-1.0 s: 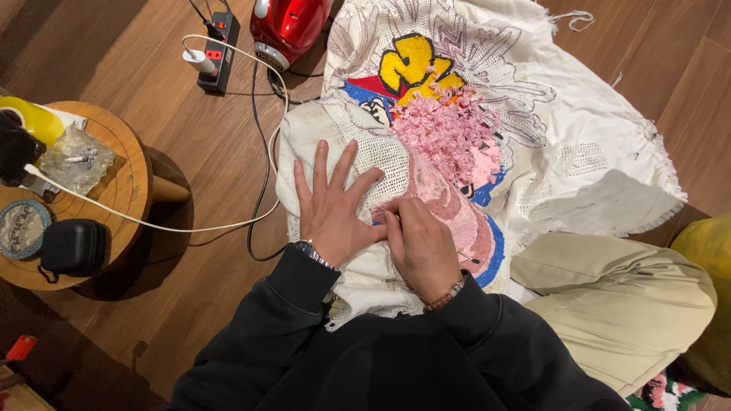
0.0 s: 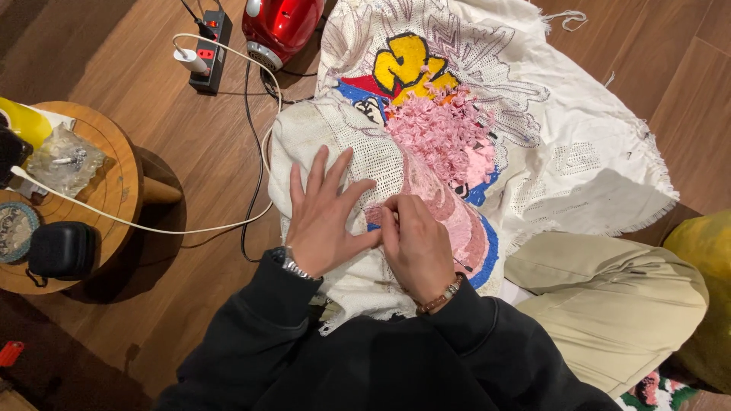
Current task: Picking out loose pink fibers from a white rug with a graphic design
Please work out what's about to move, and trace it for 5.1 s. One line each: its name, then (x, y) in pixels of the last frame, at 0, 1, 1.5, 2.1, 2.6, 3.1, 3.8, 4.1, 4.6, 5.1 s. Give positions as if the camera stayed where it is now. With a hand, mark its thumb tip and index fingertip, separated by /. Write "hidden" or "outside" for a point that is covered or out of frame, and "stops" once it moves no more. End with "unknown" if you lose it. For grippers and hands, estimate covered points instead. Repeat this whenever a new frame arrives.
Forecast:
small tuft of pink fibers: hidden (371, 204) (372, 204) (377, 196) (378, 199) (375, 200) (376, 206) (373, 201) (360, 179) (354, 175)
left hand: (382, 232)/(371, 187) (365, 194)/(364, 195) (369, 200)/(361, 202) (372, 193)/(371, 189) (372, 194)/(367, 194) (372, 192)/(363, 196) (366, 205)/(361, 205) (366, 198)/(364, 205) (353, 182)/(355, 185) (350, 179)/(351, 183)
right hand: (385, 212)/(387, 211) (384, 216)/(386, 214) (385, 215)/(385, 214) (386, 214)/(386, 213) (387, 211)/(387, 211) (384, 212)/(387, 210) (384, 210)/(383, 207) (384, 211)/(384, 207) (372, 215)/(375, 195) (373, 209)/(372, 205)

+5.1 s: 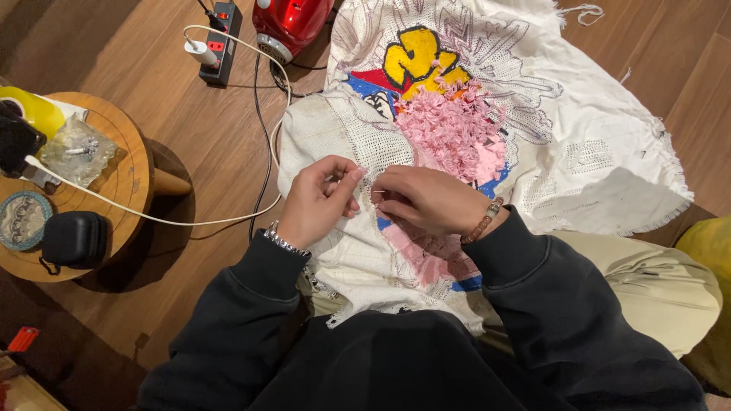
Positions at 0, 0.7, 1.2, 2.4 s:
small tuft of pink fibers: (363, 170) (362, 169) (391, 155) (437, 105)
left hand: (358, 174)/(360, 178) (357, 173)/(359, 176) (389, 156)/(384, 159) (434, 106)/(438, 126)
right hand: (382, 205)/(381, 201) (388, 195)/(387, 198) (446, 141)/(451, 140) (436, 187)/(433, 182)

